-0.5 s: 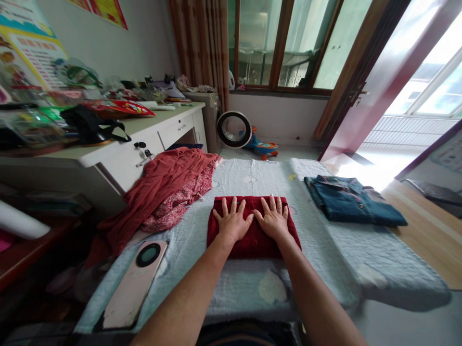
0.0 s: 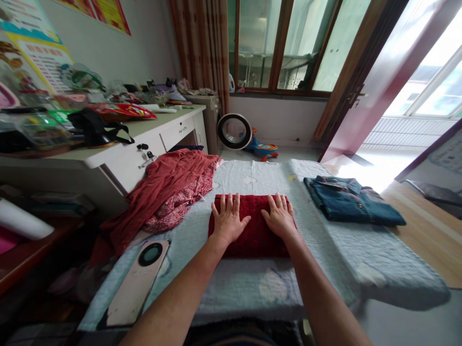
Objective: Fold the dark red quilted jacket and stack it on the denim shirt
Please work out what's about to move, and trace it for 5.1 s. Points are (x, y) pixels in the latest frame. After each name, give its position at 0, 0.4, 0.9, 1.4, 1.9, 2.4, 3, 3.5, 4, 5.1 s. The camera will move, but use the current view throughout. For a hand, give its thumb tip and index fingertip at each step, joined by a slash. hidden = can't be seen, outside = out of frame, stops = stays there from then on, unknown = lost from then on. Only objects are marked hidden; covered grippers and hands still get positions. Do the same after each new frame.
dark red quilted jacket: (253, 226) (253, 226) (253, 226) (254, 226) (258, 211) (261, 200) (255, 238) (254, 237) (256, 239) (253, 241)
left hand: (249, 216)/(240, 196) (248, 220)/(241, 204) (243, 218)/(231, 200) unknown
right hand: (261, 210)/(266, 197) (249, 216)/(251, 203) (267, 212)/(276, 200) (280, 213)/(282, 211) (290, 207)/(288, 202) (290, 213)/(291, 197) (310, 255)/(296, 243) (287, 260)/(270, 240) (289, 272)/(271, 254) (256, 222)/(249, 211)

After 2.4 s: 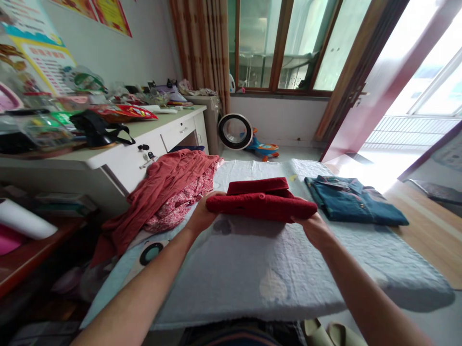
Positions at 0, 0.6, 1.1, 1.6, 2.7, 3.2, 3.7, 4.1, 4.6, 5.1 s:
dark red quilted jacket: (261, 200) (255, 238) (254, 237) (256, 238) stops
left hand: (227, 206)/(228, 197) (202, 244)/(221, 238) (222, 258)/(240, 248) (245, 247)/(248, 242) (246, 244)/(252, 238) (246, 246)/(256, 237) (248, 245)/(256, 235) (240, 240)/(233, 218) (248, 222)/(249, 209) (255, 226)/(251, 209)
right hand: (291, 213)/(291, 197) (311, 255)/(297, 243) (287, 260)/(270, 240) (289, 272)/(271, 254) (256, 222)/(249, 210) (258, 216)/(251, 211) (252, 223)/(250, 210) (251, 225)/(250, 210) (251, 225)/(250, 210) (257, 222)/(258, 209)

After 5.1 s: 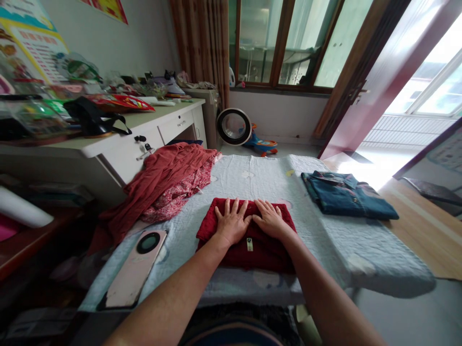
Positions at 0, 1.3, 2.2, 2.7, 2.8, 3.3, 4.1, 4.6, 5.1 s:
dark red quilted jacket: (248, 232) (248, 232) (249, 233) (248, 221) (246, 221) (245, 225) (245, 226) (244, 225) (245, 228)
left hand: (251, 217)/(247, 202) (240, 224)/(235, 208) (222, 227)/(222, 218) (222, 198)/(219, 181) (223, 195)/(219, 180) (214, 210)/(200, 199) (220, 223)/(208, 218) (237, 228)/(233, 222) (229, 209)/(229, 201)
right hand: (253, 214)/(254, 201) (264, 220)/(267, 206) (282, 219)/(283, 217) (284, 222)/(293, 211) (277, 231)/(294, 216) (278, 213)/(274, 205) (247, 217)/(242, 210) (253, 198)/(254, 200) (267, 213)/(266, 212)

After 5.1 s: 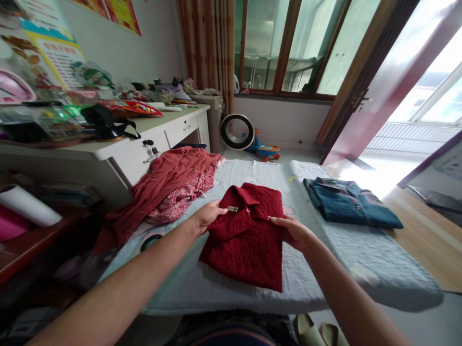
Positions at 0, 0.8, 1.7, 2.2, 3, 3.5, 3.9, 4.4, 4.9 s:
left hand: (231, 213)/(232, 206) (242, 214)/(240, 209) (242, 220)/(242, 215) (245, 226)/(243, 210) (243, 227)/(242, 211) (232, 219)/(238, 219) (235, 222)/(242, 222) (240, 214)/(241, 207) (239, 220)/(237, 204)
right hand: (270, 219)/(268, 218) (266, 223)/(259, 218) (246, 221)/(243, 211) (250, 210)/(250, 196) stops

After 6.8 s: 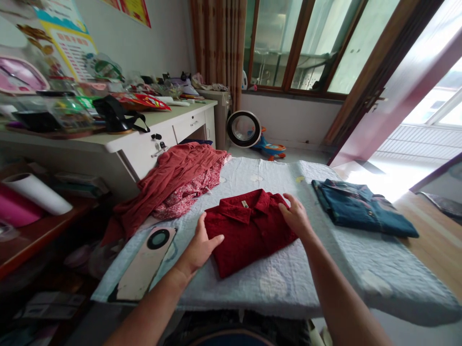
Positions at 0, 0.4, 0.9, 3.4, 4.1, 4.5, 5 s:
dark red quilted jacket: (249, 231) (251, 230) (252, 228) (367, 204) (363, 205) stops
left hand: (220, 233)/(207, 212) (225, 232)/(224, 228) (229, 228)/(231, 222) (367, 206)/(365, 188) (349, 212)/(346, 198) (279, 222)/(282, 205) (237, 220)/(237, 206)
right hand: (279, 205)/(280, 196) (279, 207)/(277, 212) (279, 205)/(275, 210) (359, 186)/(361, 179) (349, 191)/(355, 185) (350, 190)/(356, 186) (279, 197)/(281, 187)

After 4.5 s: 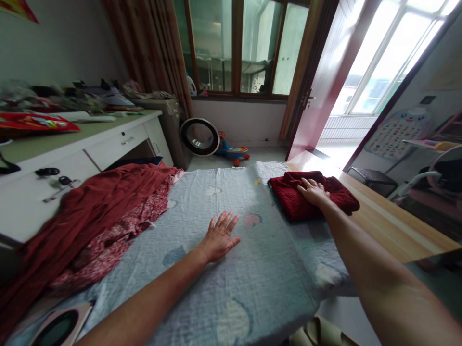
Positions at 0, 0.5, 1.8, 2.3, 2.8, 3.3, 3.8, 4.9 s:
rust-red shirt: (97, 211) (97, 211) (97, 211) (87, 219) (76, 210) (117, 219) (123, 222) (177, 226)
left hand: (237, 239)/(238, 218) (189, 252)/(189, 234) (98, 241)/(104, 228) (77, 239)/(75, 231) (60, 205)/(67, 200) (170, 228)/(175, 218) (98, 248)/(95, 236) (215, 283)/(217, 261)
right hand: (297, 185)/(302, 179) (232, 211)/(235, 199) (219, 225)/(223, 219) (220, 225)/(224, 216) (220, 225)/(224, 217) (220, 225)/(224, 217) (220, 225)/(224, 217) (208, 230)/(206, 226)

